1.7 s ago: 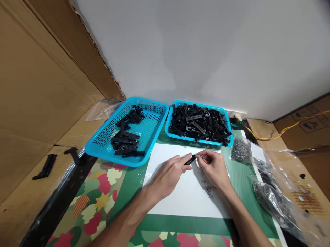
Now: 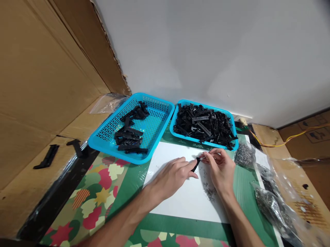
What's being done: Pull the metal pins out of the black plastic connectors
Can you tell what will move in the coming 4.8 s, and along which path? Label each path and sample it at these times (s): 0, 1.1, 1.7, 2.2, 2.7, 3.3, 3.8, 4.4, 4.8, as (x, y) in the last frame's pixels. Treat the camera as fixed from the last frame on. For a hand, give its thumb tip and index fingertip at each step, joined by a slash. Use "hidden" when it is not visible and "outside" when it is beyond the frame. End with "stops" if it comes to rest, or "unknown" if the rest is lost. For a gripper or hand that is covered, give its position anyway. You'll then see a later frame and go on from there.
black plastic connector: (195, 165) (195, 164) (193, 163) (186, 149) (187, 149) (188, 151) (189, 151) (181, 141) (175, 144)
thin metal pick tool: (203, 158) (202, 158) (200, 161) (199, 163) (198, 163) (198, 162) (199, 163) (197, 166) (173, 185)
left hand: (196, 174)/(199, 164) (192, 173)/(200, 162) (190, 169)/(200, 164) (190, 153)/(191, 156) (191, 157)/(193, 157) (192, 158)/(194, 157) (194, 159)/(195, 160) (179, 144)/(177, 146) (178, 144)/(175, 149)
right hand: (206, 152)/(209, 156) (204, 153)/(206, 157) (202, 153)/(204, 157) (202, 164)/(200, 164) (203, 164)/(199, 165) (202, 163)/(200, 166) (202, 163)/(199, 163) (199, 168)/(200, 172) (171, 191)/(170, 190)

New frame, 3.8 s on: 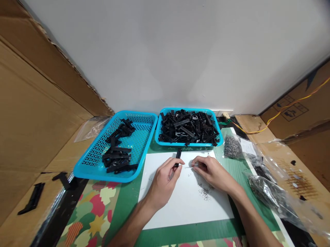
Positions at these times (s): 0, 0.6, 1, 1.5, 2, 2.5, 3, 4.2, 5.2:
black plastic connector: (177, 158) (167, 151) (161, 156) (162, 162) (172, 163) (170, 162) (172, 163) stops
thin metal pick tool: (191, 167) (190, 171) (170, 196) (177, 197) (184, 182) (185, 186) (182, 182) (183, 183) (183, 179)
left hand: (183, 165)/(185, 165) (165, 155)/(165, 157) (163, 155)/(162, 160) (167, 157)/(172, 161) (177, 167)/(180, 175) (176, 164)/(178, 171) (176, 166)/(177, 174) (176, 167)/(176, 175) (176, 168)/(178, 176)
right hand: (194, 166)/(191, 168) (193, 172)/(194, 176) (168, 203)/(167, 202) (173, 198)/(173, 204) (178, 183)/(180, 185) (185, 188)/(185, 189) (182, 182)/(181, 182) (181, 185)/(178, 184) (181, 181)/(178, 185)

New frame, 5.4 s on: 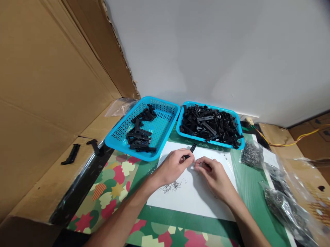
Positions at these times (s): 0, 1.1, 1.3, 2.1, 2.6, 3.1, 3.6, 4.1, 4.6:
black plastic connector: (189, 152) (199, 159) (198, 154) (201, 156) (202, 156) (202, 156) (202, 156) (203, 155) (208, 162)
thin metal pick tool: (199, 167) (203, 186) (212, 183) (215, 184) (215, 183) (215, 184) (215, 184) (213, 182) (217, 180)
left hand: (194, 157)/(195, 163) (197, 161)/(193, 171) (195, 154)/(198, 168) (203, 166)/(205, 153) (203, 166)/(205, 152) (203, 166)/(205, 152) (202, 167)/(203, 153) (204, 165)/(207, 155) (206, 167)/(206, 156)
right hand: (196, 165)/(195, 169) (206, 172)/(198, 165) (205, 167)/(202, 165) (208, 169)/(203, 164) (210, 170)/(202, 164) (210, 170)/(201, 163) (208, 170)/(202, 164) (210, 169)/(202, 164) (212, 165)/(207, 165)

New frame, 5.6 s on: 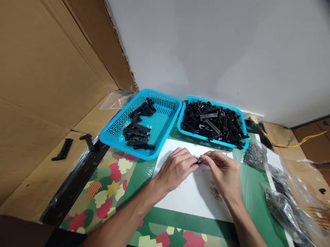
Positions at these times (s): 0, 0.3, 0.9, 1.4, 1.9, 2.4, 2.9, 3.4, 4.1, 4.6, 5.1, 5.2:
black plastic connector: (197, 162) (198, 162) (204, 153) hidden hidden hidden hidden hidden hidden hidden hidden hidden
black plastic connector: hidden hidden hidden hidden hidden (136, 127) (168, 128) (188, 155) (198, 166) (192, 165) (199, 159) (200, 160)
thin metal pick tool: hidden hidden hidden hidden hidden (201, 173) (196, 177) hidden hidden (223, 162) hidden hidden
left hand: (199, 165)/(197, 163) (198, 164)/(195, 167) (197, 157)/(198, 153) (143, 129)/(149, 127) (138, 138)/(139, 133) (136, 129)/(140, 125) (167, 126)/(168, 119) (197, 142)/(199, 136) (213, 170)/(207, 169) (206, 167)/(205, 165) (206, 175)/(204, 139) (205, 177)/(203, 139)
right hand: (203, 156)/(202, 160) (203, 158)/(202, 166) (217, 158)/(212, 155) (234, 136)/(229, 137) (228, 157)/(222, 152) (201, 172)/(196, 175) (198, 176)/(194, 178) (205, 167)/(206, 172) (210, 169)/(208, 170) (207, 163)/(205, 164) (207, 173)/(203, 175) (206, 174)/(202, 176)

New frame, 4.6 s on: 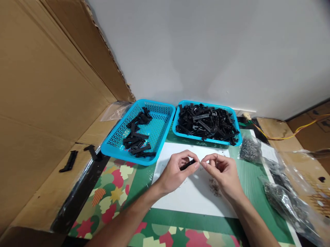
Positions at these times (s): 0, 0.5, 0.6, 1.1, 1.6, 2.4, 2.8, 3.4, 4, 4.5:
black plastic connector: (188, 165) (194, 158) (195, 159) (195, 163) (196, 167) (197, 168) (197, 169) (197, 169) (196, 170) (198, 172)
left hand: (201, 165)/(200, 164) (201, 173)/(197, 139) (201, 175)/(197, 139) (199, 178)/(200, 146) (198, 182)/(203, 149) (198, 185)/(203, 151) (198, 186)/(205, 156) (200, 187)/(206, 157) (201, 190)/(205, 158) (203, 193)/(206, 163)
right hand: (202, 162)/(201, 163) (203, 171)/(200, 173) (203, 173)/(199, 175) (198, 177)/(197, 180) (204, 181)/(203, 186) (202, 180)/(204, 189) (203, 182)/(202, 189) (202, 180)/(203, 187) (201, 181)/(200, 188) (199, 184)/(200, 192)

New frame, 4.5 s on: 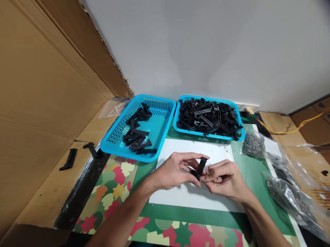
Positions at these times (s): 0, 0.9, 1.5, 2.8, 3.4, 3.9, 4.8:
black plastic connector: (200, 168) (198, 156) (203, 158) (198, 160) stops
left hand: (206, 189)/(208, 159) (202, 171)/(208, 152) (204, 169)/(204, 146) (194, 164)/(195, 165) (197, 166)/(195, 167) stops
right hand: (202, 180)/(203, 187) (203, 174)/(196, 167) (207, 162)/(201, 163) (197, 167)/(199, 169) (199, 165)/(199, 168) (204, 157)/(199, 158) (202, 169)/(200, 171)

